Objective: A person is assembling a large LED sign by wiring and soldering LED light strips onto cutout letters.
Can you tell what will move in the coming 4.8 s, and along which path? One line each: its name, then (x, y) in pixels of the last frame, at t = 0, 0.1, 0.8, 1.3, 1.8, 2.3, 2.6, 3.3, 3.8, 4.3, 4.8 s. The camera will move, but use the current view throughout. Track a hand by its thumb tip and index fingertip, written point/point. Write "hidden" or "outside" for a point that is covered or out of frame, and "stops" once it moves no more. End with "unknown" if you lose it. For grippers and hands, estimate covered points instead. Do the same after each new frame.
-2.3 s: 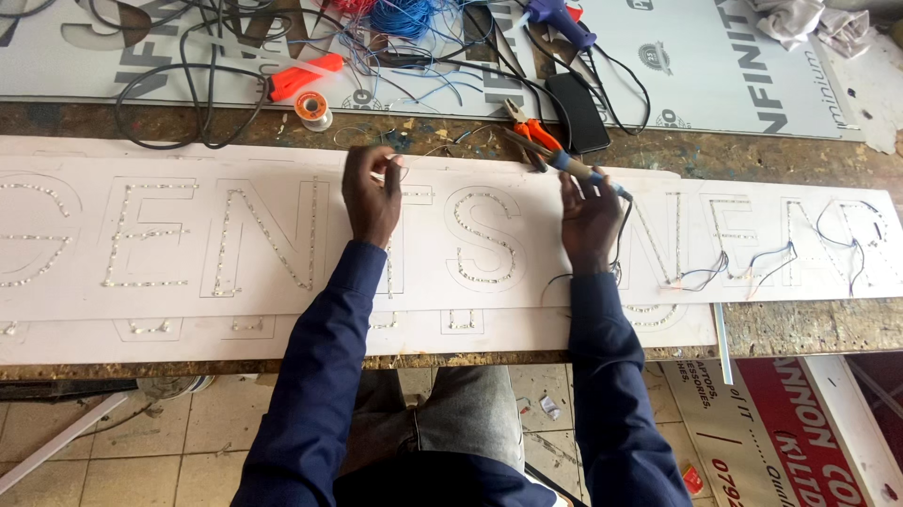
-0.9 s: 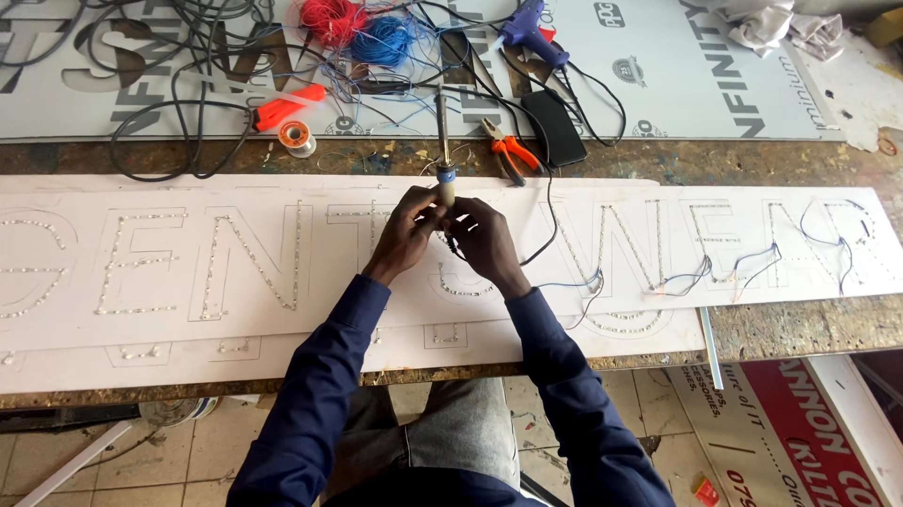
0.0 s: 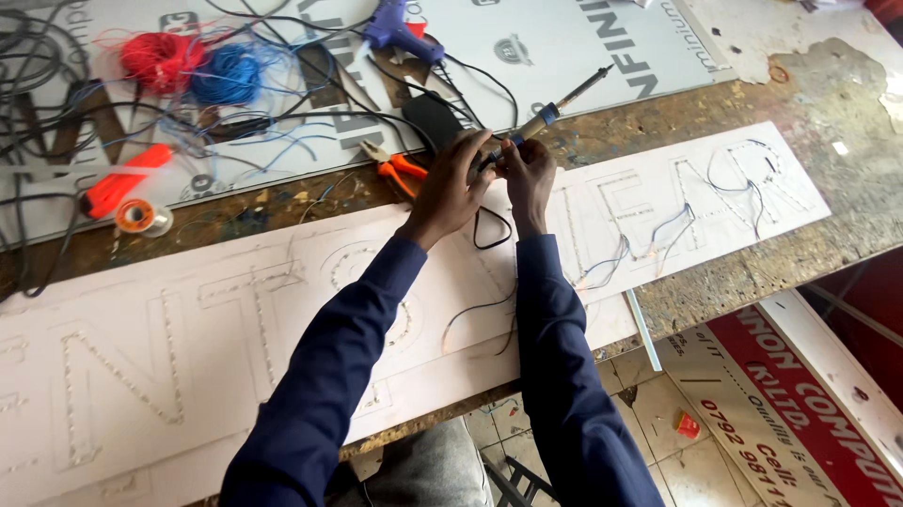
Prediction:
blue-handled soldering iron: (543, 118) (550, 119) (555, 138) stops
left hand: (492, 170)/(493, 129) (504, 163)/(513, 126) (517, 170)/(524, 153) (454, 180)/(462, 161) (262, 208)/(267, 194) (193, 235)/(187, 218) (173, 231)/(171, 217) (176, 218)/(180, 205) (162, 217)/(171, 202) (241, 218)/(248, 196) (238, 221)/(247, 212)
right hand: (506, 137)/(510, 145) (511, 137)/(517, 146) (527, 147)/(539, 140) (525, 145)/(524, 140) (470, 148)/(462, 137) (279, 226)/(276, 221) (257, 193)/(239, 179) (205, 173)/(194, 163) (260, 145)/(258, 148) (291, 231)/(285, 234) (287, 267)/(274, 265)

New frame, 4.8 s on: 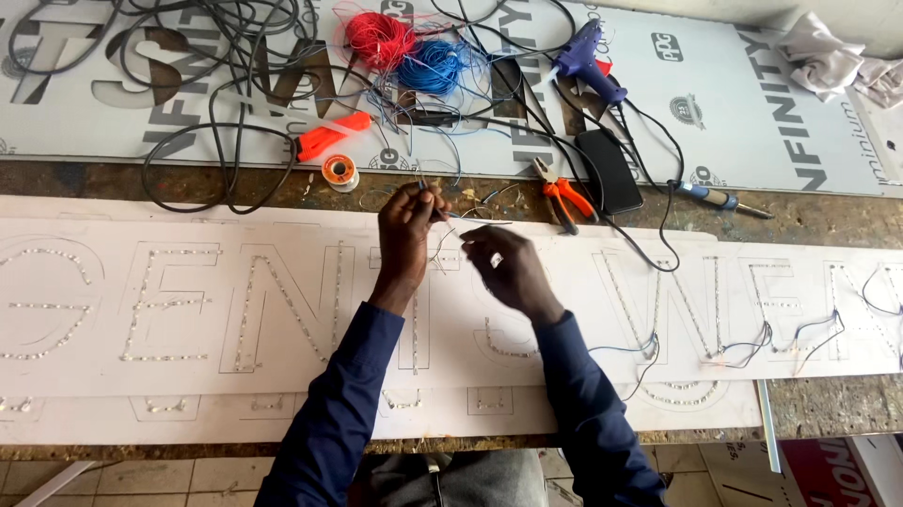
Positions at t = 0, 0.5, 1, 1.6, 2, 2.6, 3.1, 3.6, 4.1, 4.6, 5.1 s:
orange-handled pliers: (557, 190) (557, 190) (557, 184) (558, 184) (568, 163) (543, 216) (548, 215) (526, 228) (518, 236) (510, 240) (503, 240)
short blue wire piece: (446, 232) (439, 239) (434, 276) (436, 297) (451, 297) (475, 258) (487, 266) (478, 275) (497, 279) stops
short black wire piece: (477, 221) (479, 235) (430, 277) (448, 305) (510, 268) (505, 287) stops
left hand: (433, 191)/(441, 186) (425, 189)/(434, 185) (434, 195)/(446, 192) (464, 233)/(470, 241) (477, 255)/(490, 253) (438, 209)/(455, 184) (446, 218)/(461, 209) (465, 220)/(475, 216) (502, 243)/(510, 241) (501, 249)/(503, 253) (496, 245)/(494, 255)
right hand: (469, 245)/(461, 240) (454, 258)/(443, 245) (556, 206)/(565, 191) (543, 210)/(547, 190) (583, 192)/(584, 177) (529, 225)/(534, 198) (515, 222)/(525, 198) (498, 216)/(504, 211) (514, 211)/(518, 194) (503, 217)/(507, 198) (514, 230)/(506, 208)

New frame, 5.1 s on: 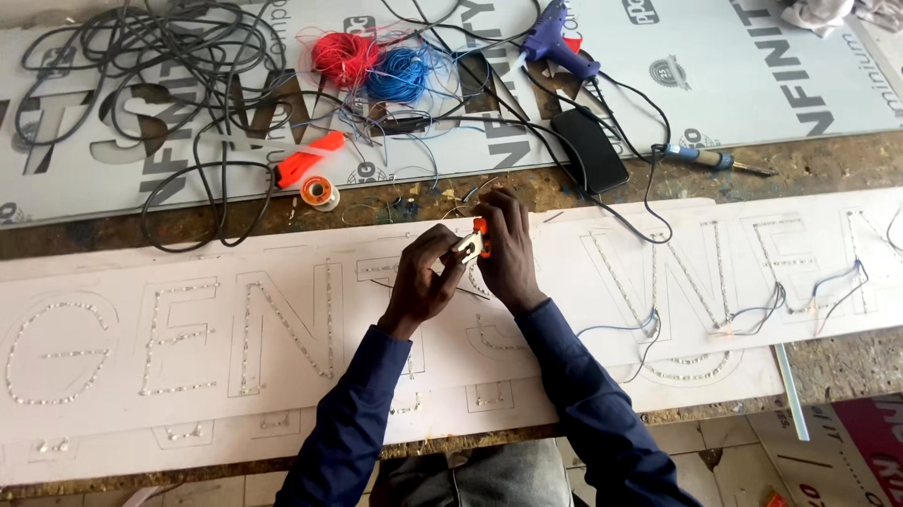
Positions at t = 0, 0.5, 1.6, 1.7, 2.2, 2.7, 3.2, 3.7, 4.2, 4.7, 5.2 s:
orange-handled pliers: (477, 239) (475, 239) (478, 229) (490, 221) (467, 237) (471, 239) (521, 212) (532, 214) (516, 222) stops
short blue wire piece: (470, 285) (469, 284) (430, 189) (427, 186) (413, 176) (412, 177) (451, 195) (487, 212) (486, 202) (466, 190) (494, 201)
left hand: (464, 246)/(465, 256) (459, 247)/(463, 256) (452, 197)/(460, 187) (454, 185)/(460, 179) (420, 189)/(436, 194) (415, 188)/(428, 193) (414, 185)/(427, 188) (483, 208)/(488, 214) (482, 208)/(489, 200) stops
right hand: (487, 228)/(471, 208) (478, 225)/(474, 225) (460, 229)/(463, 203) (466, 221)/(473, 201) (461, 253)/(450, 232) (446, 237)/(455, 233) (531, 188)/(511, 182) (501, 197)/(487, 194) (482, 220)/(483, 221) (475, 217)/(480, 227) (499, 204)/(506, 175)

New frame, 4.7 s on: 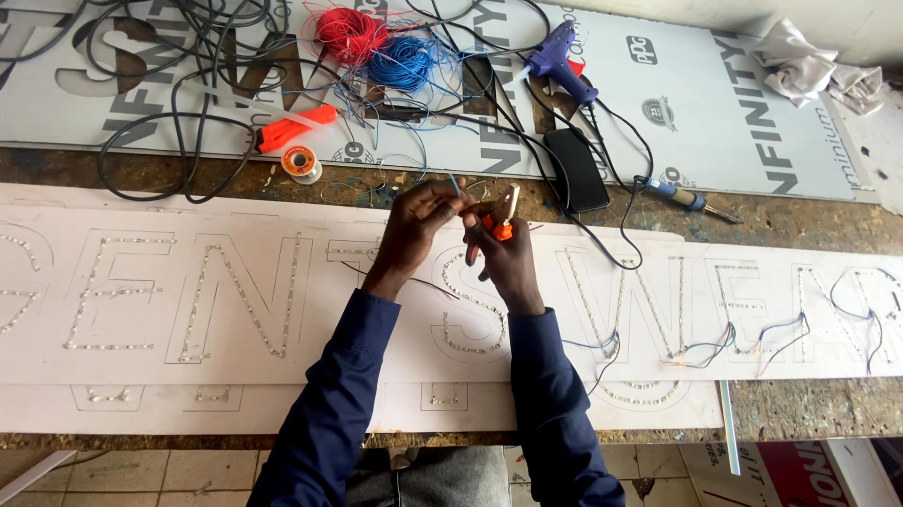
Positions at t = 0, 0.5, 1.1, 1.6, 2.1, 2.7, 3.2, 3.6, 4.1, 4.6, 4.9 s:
orange-handled pliers: (501, 227) (500, 221) (488, 221) (484, 224) (485, 226) (448, 234) (499, 238) (573, 229) (563, 214) (549, 210) (546, 208)
short blue wire piece: (456, 187) (484, 203) (495, 220) (493, 212) (462, 192) (435, 170) (403, 168) (478, 258) (484, 239) stops
short black wire piece: (419, 280) (419, 280) (419, 280) (419, 280) (419, 280) (419, 280) (419, 280) (419, 280) (457, 288) (371, 267) (439, 246)
left hand: (468, 203)/(473, 201) (475, 204)/(478, 197) (479, 212)/(484, 213) (479, 209)/(466, 212) (460, 195)/(475, 179) (425, 187)/(437, 192) (399, 186)/(414, 190) (474, 221)/(483, 230) (453, 267)/(460, 267) (456, 295)/(455, 295) (461, 271)/(464, 267)
right hand: (461, 216)/(464, 227) (486, 207)/(498, 179) (481, 224)/(490, 182) (475, 226)/(477, 197) (449, 231)/(455, 226) (436, 254)/(439, 244) (474, 227)/(489, 227) (575, 203)/(569, 199) (542, 213)/(560, 191) (523, 218)/(539, 185) (518, 218)/(530, 185)

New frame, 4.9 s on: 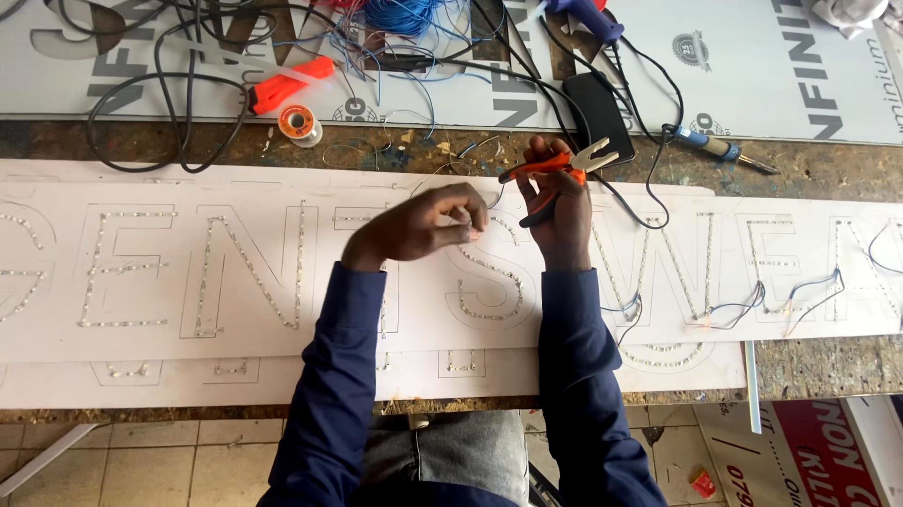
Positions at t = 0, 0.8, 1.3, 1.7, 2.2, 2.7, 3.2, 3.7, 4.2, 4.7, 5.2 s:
orange-handled pliers: (567, 166) (502, 191) (508, 198) (507, 198) (503, 193) (488, 195) (463, 207) (533, 191) (532, 171) (512, 181) (482, 191)
short black wire piece: (459, 220) (491, 186) (492, 191) (493, 195) (511, 154) (460, 152) (402, 123) (440, 140) (479, 157) (463, 155) (454, 129)
left hand: (478, 239)/(481, 234) (496, 188)/(501, 178) (503, 195)/(505, 197) (503, 197)/(502, 199) (498, 180)/(496, 167) (472, 159)/(473, 142) (426, 147)/(441, 154) (462, 153)/(476, 155) (472, 161)/(483, 175) (472, 174)/(482, 165) (451, 155)/(466, 155)
right hand: (537, 179)/(550, 141) (484, 174)/(500, 151) (501, 174)/(507, 166) (495, 175)/(505, 175) (484, 184)/(494, 179) (452, 212)/(461, 197) (444, 214)/(444, 210) (522, 169)/(524, 175) (499, 184)/(511, 142) (479, 185)/(486, 156) (460, 189)/(467, 170)

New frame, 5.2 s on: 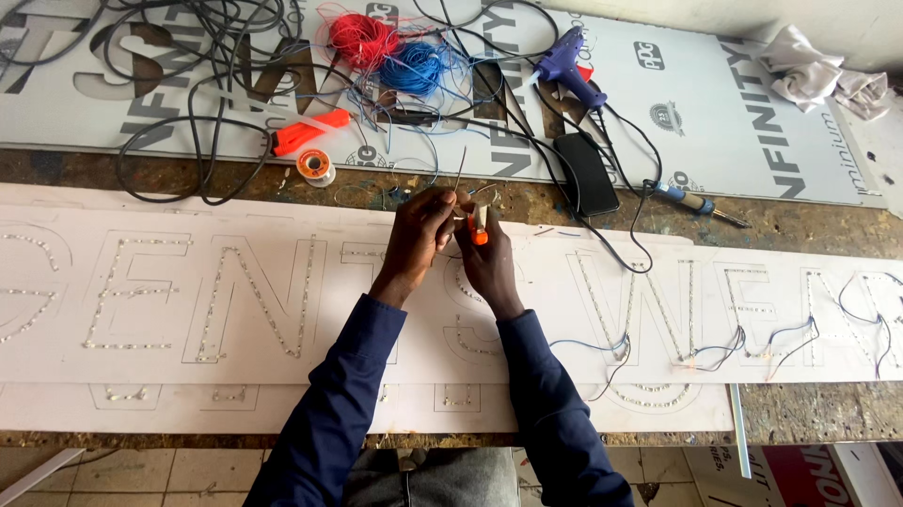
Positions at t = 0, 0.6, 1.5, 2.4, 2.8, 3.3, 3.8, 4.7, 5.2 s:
orange-handled pliers: (478, 230) (507, 216) (481, 228) (479, 229) (489, 229) (479, 231) (473, 236) (462, 249) (522, 230)
short black wire piece: (460, 172) (458, 180) hidden hidden (468, 208) (455, 188) (445, 180) (393, 188) hidden
left hand: (452, 196)/(466, 196) (452, 197)/(460, 197) (469, 216)/(477, 215) (470, 221)/(472, 228) (475, 210)/(449, 220) (468, 204)/(472, 205) (453, 195)/(465, 190) (429, 194)/(438, 197) (409, 184)/(420, 179)
right hand: (459, 227)/(465, 210) (484, 213)/(493, 198) (470, 221)/(480, 198) (469, 226)/(475, 209) (469, 229)/(480, 215) (454, 234)/(462, 207) (446, 251)/(451, 237) (436, 256)/(443, 241) (493, 224)/(514, 208)

